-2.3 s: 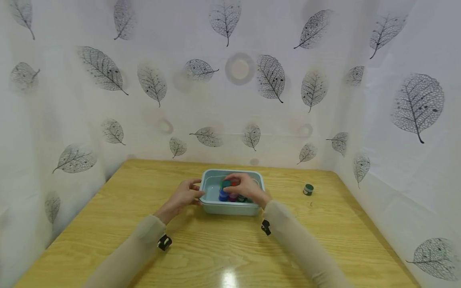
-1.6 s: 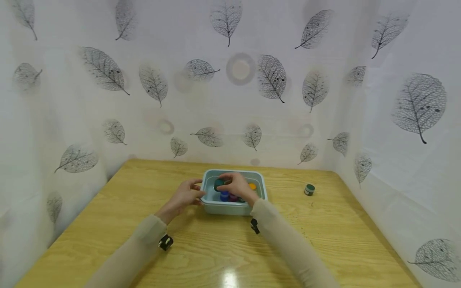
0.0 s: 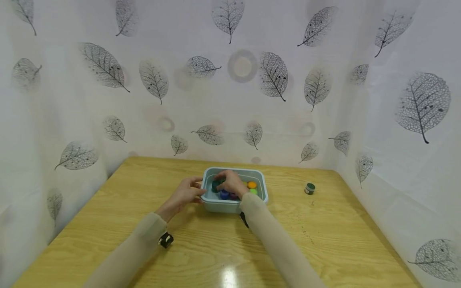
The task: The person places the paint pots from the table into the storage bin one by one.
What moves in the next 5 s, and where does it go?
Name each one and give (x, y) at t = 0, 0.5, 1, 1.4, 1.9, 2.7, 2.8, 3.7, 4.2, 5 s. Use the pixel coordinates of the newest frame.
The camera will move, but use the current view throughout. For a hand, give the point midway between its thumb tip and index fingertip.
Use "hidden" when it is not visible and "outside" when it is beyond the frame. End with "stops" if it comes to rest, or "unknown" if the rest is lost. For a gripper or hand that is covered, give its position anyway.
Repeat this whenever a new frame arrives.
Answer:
right hand: (215, 184) (215, 183) (216, 182) (216, 182) (219, 185) (244, 179) (248, 178) (276, 187) (294, 185) (306, 186)

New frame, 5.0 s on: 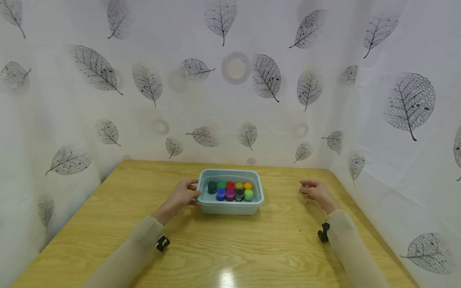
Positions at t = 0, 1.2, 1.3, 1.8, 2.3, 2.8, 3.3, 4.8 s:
green paint pot with pale label: hidden (302, 189) (301, 189) (298, 189) (294, 185) (284, 186) (273, 186) (239, 187)
right hand: (300, 185) (302, 187) (301, 188) (299, 188) (294, 183) (283, 184) (271, 184) (235, 187)

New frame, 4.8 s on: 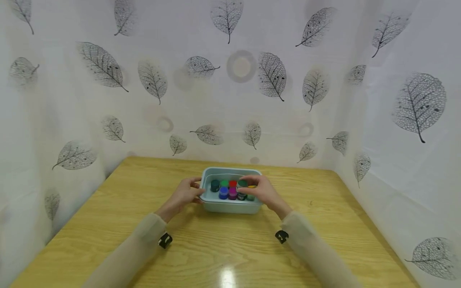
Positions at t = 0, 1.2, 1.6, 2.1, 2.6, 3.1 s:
green paint pot with pale label: (242, 186) (219, 190) (216, 189) stops
right hand: (238, 186) (216, 189) (213, 190) stops

